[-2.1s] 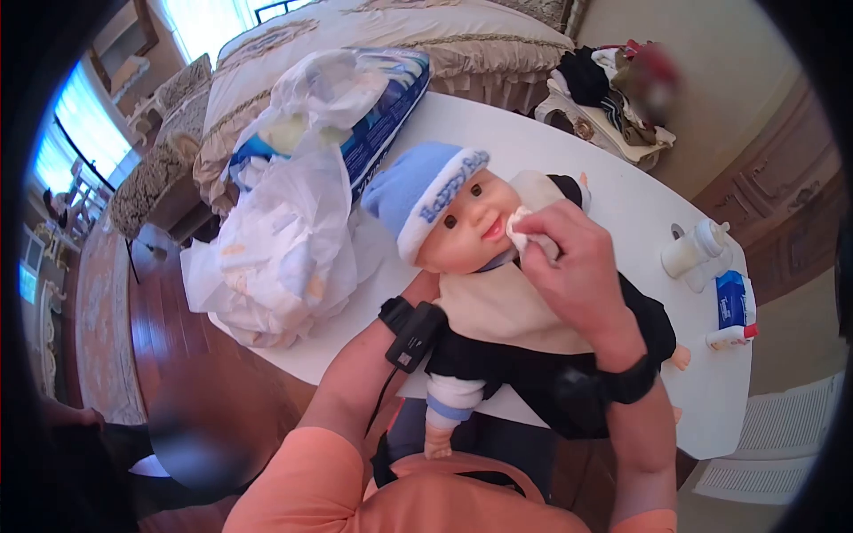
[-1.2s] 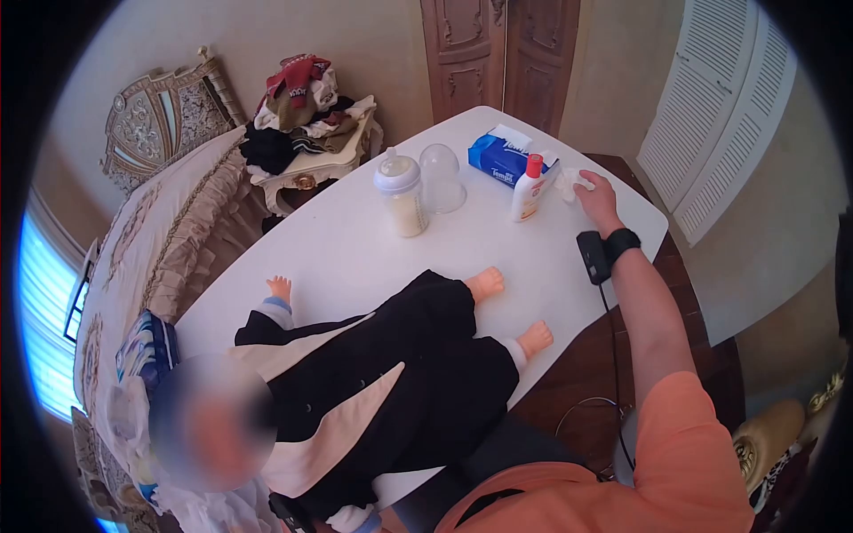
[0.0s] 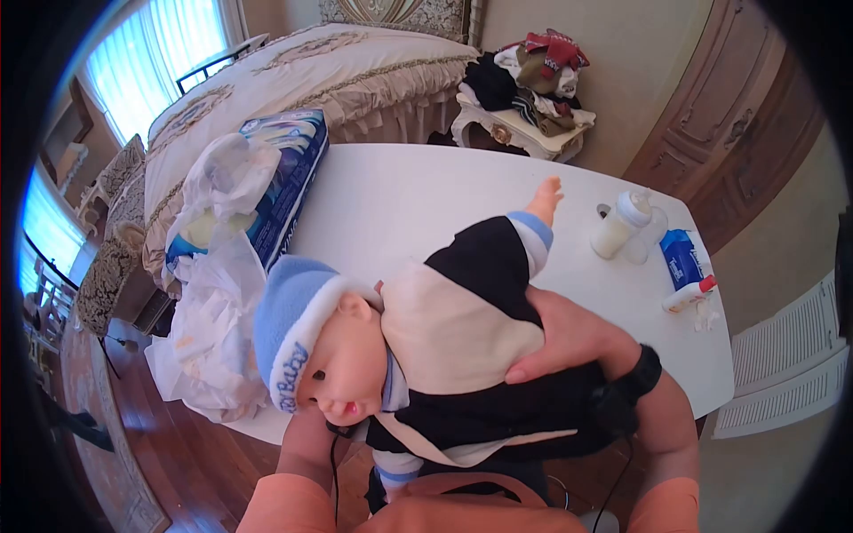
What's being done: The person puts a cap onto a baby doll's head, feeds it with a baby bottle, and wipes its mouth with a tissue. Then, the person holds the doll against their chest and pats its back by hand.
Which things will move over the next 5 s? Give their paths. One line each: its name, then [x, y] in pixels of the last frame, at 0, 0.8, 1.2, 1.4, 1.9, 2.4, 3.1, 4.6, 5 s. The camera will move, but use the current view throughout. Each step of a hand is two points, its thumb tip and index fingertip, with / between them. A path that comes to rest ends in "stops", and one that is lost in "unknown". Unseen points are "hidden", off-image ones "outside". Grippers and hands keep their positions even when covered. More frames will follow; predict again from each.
baby doll in black outfit and blue cap: [467, 360] [449, 424] [454, 414] [454, 409] [442, 414] [429, 415] [439, 408] [449, 407] [450, 408]
left hand: [399, 283]/[435, 286] [394, 303]/[450, 319] [421, 331]/[464, 359] [418, 343]/[422, 374] [413, 338]/[419, 364] [391, 331]/[404, 358] [397, 330]/[407, 352] [376, 331]/[392, 347] [374, 331]/[390, 347]
right hand: [511, 375]/[487, 291] [443, 507]/[400, 478] [448, 497]/[393, 480] [476, 479]/[425, 469] [573, 328]/[544, 278] [501, 333]/[483, 330] [512, 325]/[463, 311] [507, 355]/[465, 327] [503, 368]/[455, 342]

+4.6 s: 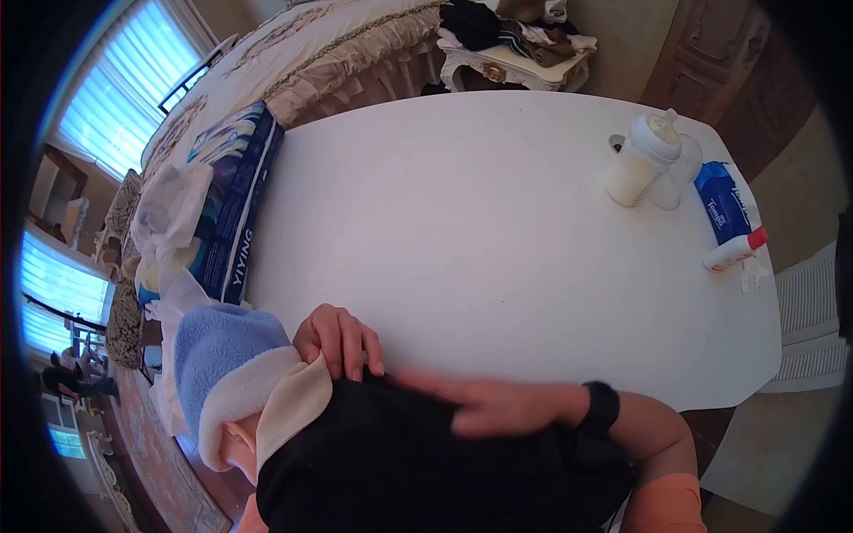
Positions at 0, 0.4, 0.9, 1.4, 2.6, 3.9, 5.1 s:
baby doll in black outfit and blue cap: [393, 450] [397, 450] [400, 447] [401, 446] [407, 446] [410, 443] [413, 444]
left hand: [307, 361]/[330, 376] [305, 361]/[328, 376] [305, 360]/[329, 377] [307, 363]/[330, 373] [309, 366]/[335, 364] [305, 340]/[331, 357] [303, 346]/[328, 360]
right hand: [462, 389]/[417, 342] [457, 406]/[407, 363] [460, 408]/[409, 354] unknown

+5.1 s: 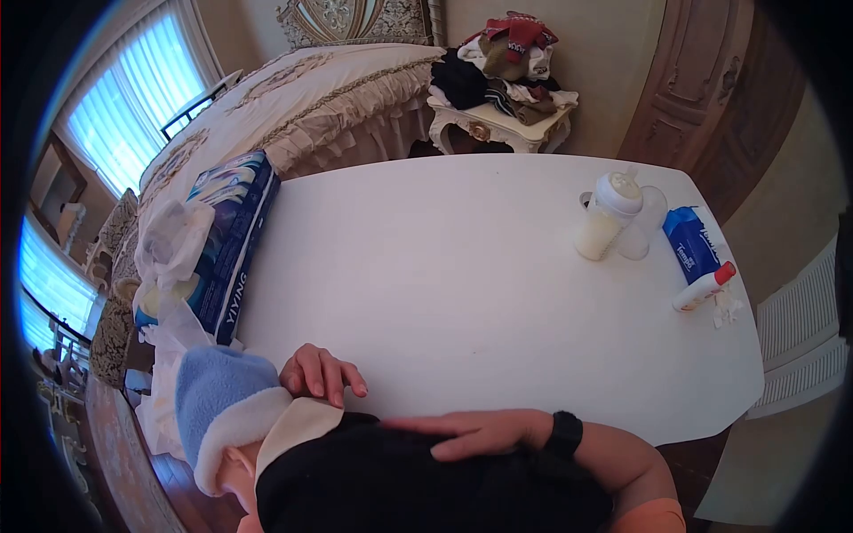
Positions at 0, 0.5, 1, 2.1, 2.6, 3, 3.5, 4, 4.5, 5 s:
right hand: [435, 458]/[389, 423] [436, 422]/[394, 396] [433, 459]/[391, 430] unknown

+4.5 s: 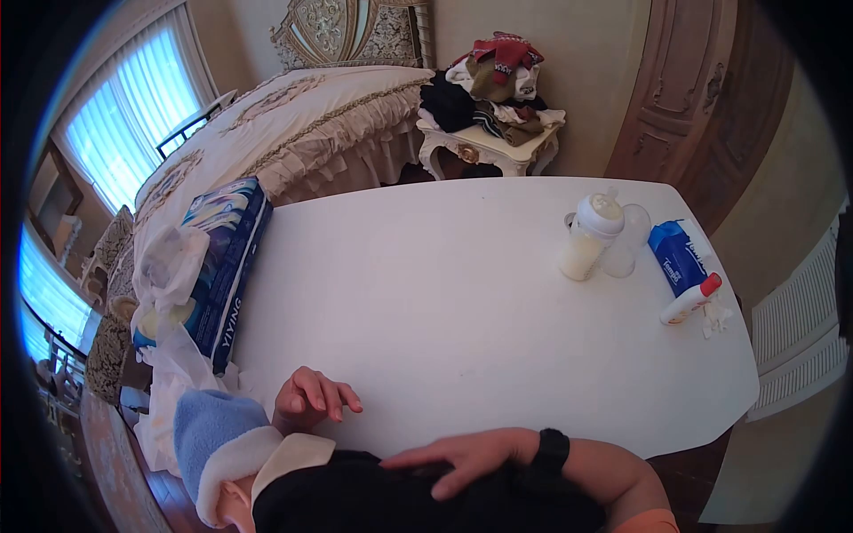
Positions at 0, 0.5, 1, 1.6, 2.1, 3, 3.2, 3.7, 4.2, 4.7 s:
baby doll in black outfit and blue cap: [389, 493] hidden hidden [389, 495] [389, 496] [388, 499] [388, 501] [380, 488] [382, 472] [363, 468]
right hand: [434, 501]/[382, 463] [419, 456]/[395, 443] [418, 439]/[400, 432] [430, 474]/[392, 452] [424, 442]/[399, 427] [427, 505]/[379, 475] unknown

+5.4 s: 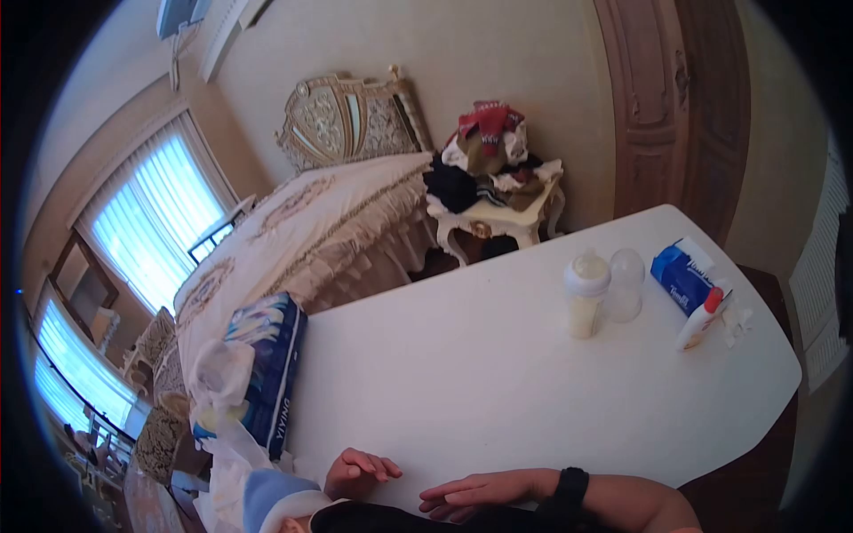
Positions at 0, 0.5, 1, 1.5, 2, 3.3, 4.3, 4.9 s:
baby doll in black outfit and blue cap: [407, 522] [417, 510] [420, 502] [410, 515] [409, 514] [410, 519] stops
left hand: [354, 473]/[368, 473] [339, 485]/[353, 487] [346, 468]/[359, 468] [349, 476]/[365, 473] [367, 477]/[386, 472] [388, 479]/[402, 478] [392, 481]/[406, 479] [393, 484]/[405, 482]
right hand: [445, 495]/[424, 498] [454, 500]/[440, 491] unknown

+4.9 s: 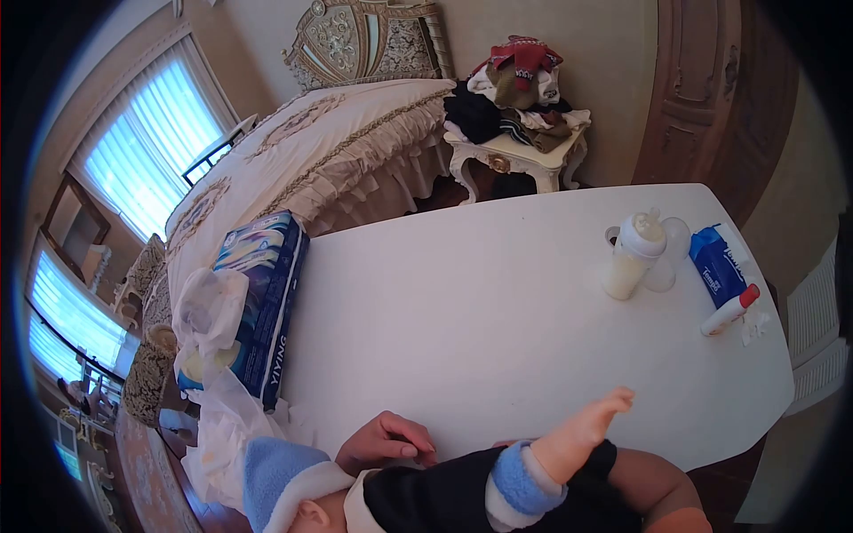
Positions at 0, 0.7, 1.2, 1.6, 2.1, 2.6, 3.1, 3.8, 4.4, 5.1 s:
right hand: [510, 403]/[460, 445] [516, 407]/[470, 441] [512, 412]/[473, 442] [507, 415]/[473, 443] [504, 417]/[474, 442] [500, 421]/[475, 442] [498, 425]/[476, 443] [489, 430]/[474, 443] [497, 434]/[483, 442] [507, 439]/[492, 442]

